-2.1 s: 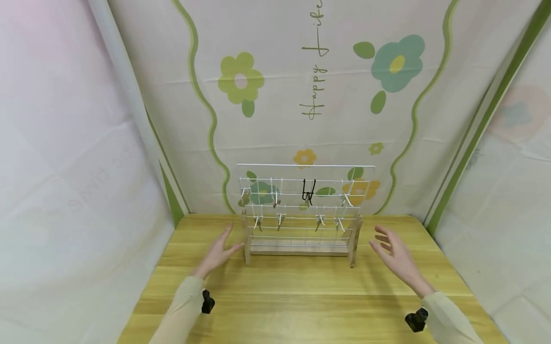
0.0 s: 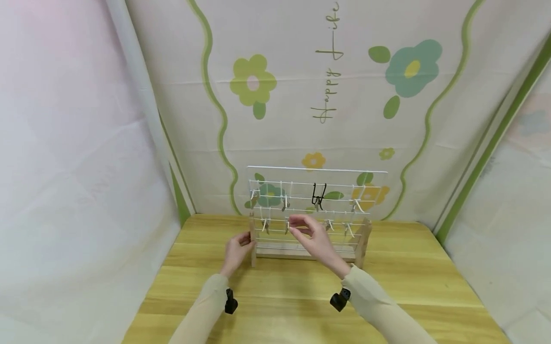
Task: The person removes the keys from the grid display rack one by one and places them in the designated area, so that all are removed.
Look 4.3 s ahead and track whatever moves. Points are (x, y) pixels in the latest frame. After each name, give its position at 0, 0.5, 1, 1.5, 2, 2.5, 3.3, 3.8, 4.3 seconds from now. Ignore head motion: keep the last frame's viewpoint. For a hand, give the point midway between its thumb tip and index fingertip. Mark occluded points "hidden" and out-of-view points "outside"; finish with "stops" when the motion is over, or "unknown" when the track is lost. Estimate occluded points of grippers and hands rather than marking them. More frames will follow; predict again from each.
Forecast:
silver key on small ring: (255, 200) (255, 200) (255, 200) (255, 200) (254, 202) (253, 206) (252, 209) (253, 217) (265, 236)
right hand: (289, 226) (272, 220) (262, 211) (256, 201) (253, 200) (251, 201) (252, 205) (253, 211) (266, 232)

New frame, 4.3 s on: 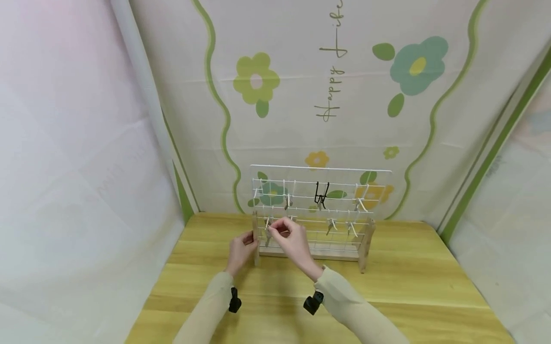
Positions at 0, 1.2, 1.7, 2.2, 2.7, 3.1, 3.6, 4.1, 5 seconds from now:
silver key on small ring: (268, 235) (273, 278) stops
right hand: (268, 230) (274, 274) (273, 275) (275, 277) (273, 276) (276, 270) (284, 249) (293, 213) (288, 201)

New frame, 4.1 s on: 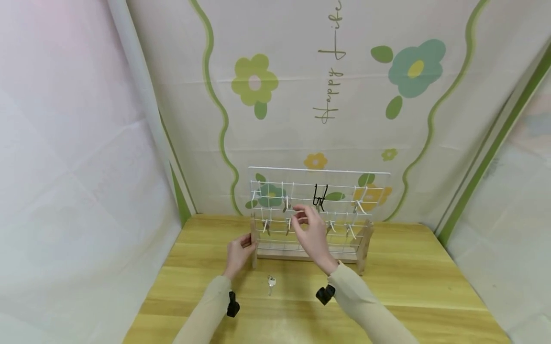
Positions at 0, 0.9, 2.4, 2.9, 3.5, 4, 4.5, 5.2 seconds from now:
silver key on small ring: (285, 205) (286, 205) (287, 216) (285, 240) (284, 270) (283, 280) stops
right hand: (291, 215) (286, 203) (290, 211) (288, 235) (285, 266) (285, 276) stops

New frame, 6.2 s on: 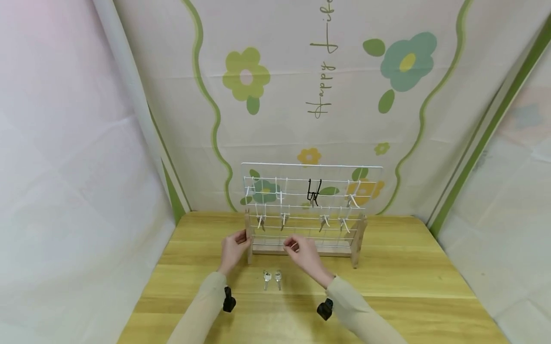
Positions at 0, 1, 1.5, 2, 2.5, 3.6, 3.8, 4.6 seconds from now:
silver key on small ring: (313, 202) (313, 202) (313, 202) (312, 204) (312, 210) (309, 228) (304, 239) (293, 274)
right hand: (284, 250) (319, 198) (316, 197) (316, 200) (316, 206) (314, 224) (308, 235) (297, 270)

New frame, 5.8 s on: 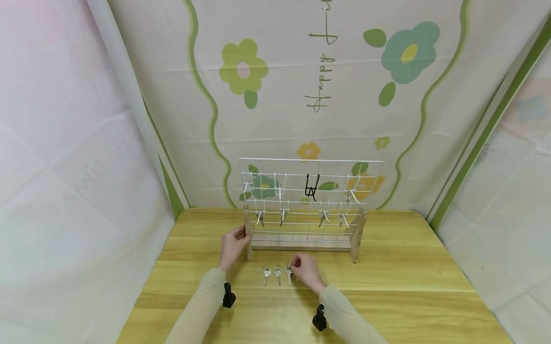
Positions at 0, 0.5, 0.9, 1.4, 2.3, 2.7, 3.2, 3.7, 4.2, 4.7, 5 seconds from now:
silver key on small ring: (349, 198) (349, 198) (349, 198) (349, 198) (349, 198) (349, 199) (350, 202) (352, 210) (344, 222) (323, 249) (316, 260)
right hand: (293, 270) (294, 271) (299, 267) (315, 243) (358, 200) (356, 197) (357, 200) (358, 206) (351, 219) (328, 246) (321, 258)

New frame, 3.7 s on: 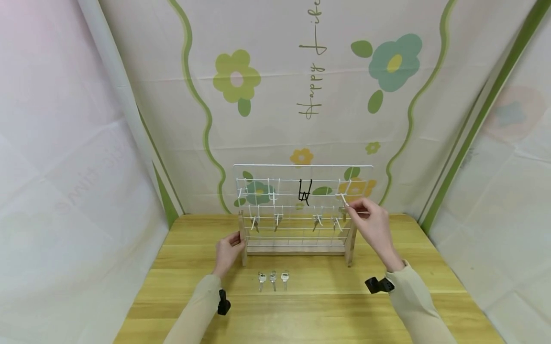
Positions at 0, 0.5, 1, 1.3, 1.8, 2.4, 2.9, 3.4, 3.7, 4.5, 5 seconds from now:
silver key on small ring: (344, 213) (337, 225) (317, 252) (310, 264) (302, 275) (297, 278) (297, 279) (296, 280) (296, 280) (296, 280) hidden
right hand: (350, 209) (343, 222) (322, 249) (315, 261) (307, 273) (303, 276) (301, 276) (301, 273) (296, 259) (263, 235) (257, 226)

